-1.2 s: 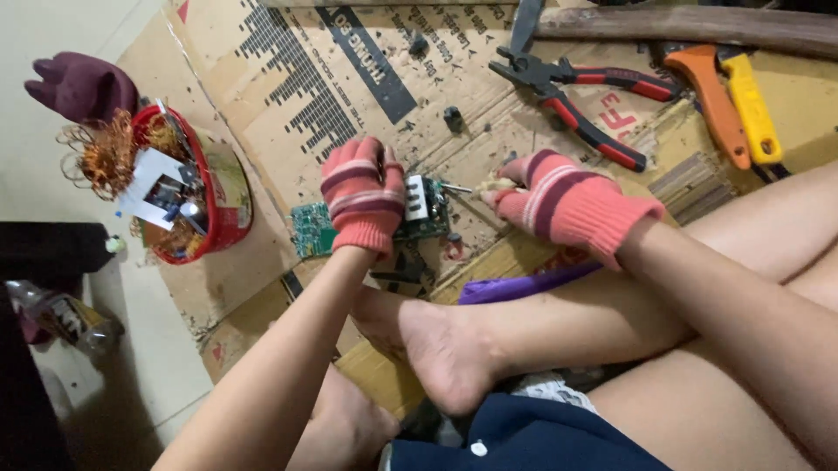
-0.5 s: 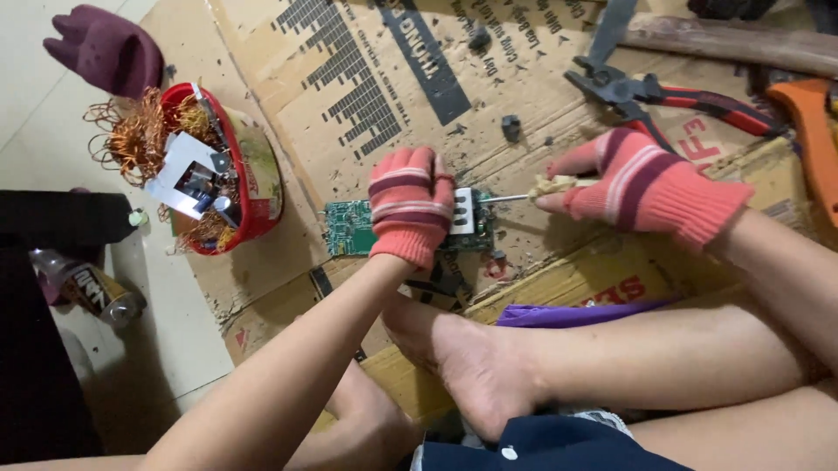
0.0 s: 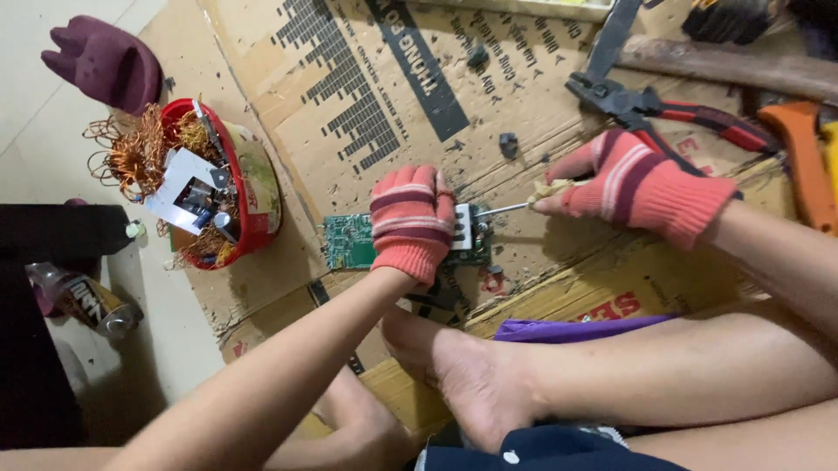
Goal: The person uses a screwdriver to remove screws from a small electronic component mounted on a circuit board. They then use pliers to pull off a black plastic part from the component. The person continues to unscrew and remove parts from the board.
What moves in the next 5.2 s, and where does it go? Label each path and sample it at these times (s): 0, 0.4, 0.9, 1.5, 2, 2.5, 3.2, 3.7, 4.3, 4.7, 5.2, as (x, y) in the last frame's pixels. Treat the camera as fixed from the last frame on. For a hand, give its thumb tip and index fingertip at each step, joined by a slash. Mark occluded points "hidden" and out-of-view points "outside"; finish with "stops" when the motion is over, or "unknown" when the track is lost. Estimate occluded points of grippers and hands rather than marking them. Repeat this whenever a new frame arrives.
small screwdriver with beige wrapped handle: (540, 201) (531, 202) (520, 193) (533, 218) (517, 232) (518, 238) (524, 212) (503, 218) (526, 221) (541, 240) (523, 233)
green circuit board: (406, 238) (401, 238) (407, 241) (401, 232) (401, 238) (402, 238) (402, 249) (399, 263) (399, 254) (406, 258) (398, 264)
left hand: (443, 178)/(437, 184) (442, 179)/(435, 191) (438, 175)/(432, 188) (466, 217)/(454, 208) (466, 219)/(452, 214) (464, 223)/(454, 212) (471, 235)/(463, 215) (465, 246)/(451, 233) (464, 237)/(454, 216) (468, 231)/(460, 216) (466, 248)/(458, 227)
right hand: (545, 213)/(549, 187) (527, 210)/(530, 188) (523, 199)/(524, 185) (537, 224)/(537, 220) (522, 237)/(533, 236) (532, 254)/(536, 233) (534, 202)/(545, 195) (523, 197)/(528, 187) (530, 208)/(563, 205) (559, 249)/(571, 226) (534, 240)/(547, 221)

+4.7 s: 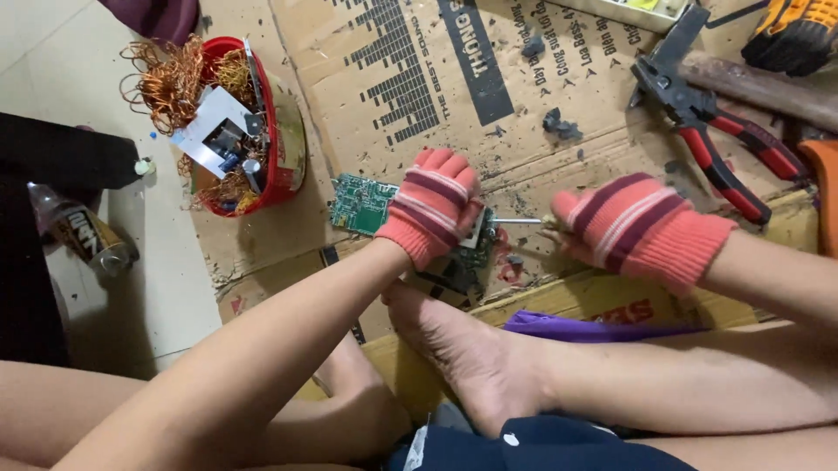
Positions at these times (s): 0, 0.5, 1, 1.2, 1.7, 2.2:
small screwdriver with beige wrapped handle: (549, 224) (531, 215) (503, 208) (483, 229) (609, 176) (623, 142)
green circuit board: (412, 218) (404, 223) (398, 234) (400, 233) (413, 206) (409, 201)
small blue electronic component: hidden hidden hidden (534, 231) (534, 231) (561, 219)
left hand: (479, 202)/(473, 186) (474, 218)/(469, 196) (468, 224)/(457, 207) (466, 223)/(457, 206) (479, 191)/(474, 173) (534, 199)/(553, 184)
right hand: (564, 235)/(581, 214) (541, 223)/(557, 206) (493, 191)/(544, 196) (498, 215)/(502, 206) (606, 195)/(642, 188) (619, 167)/(646, 149)

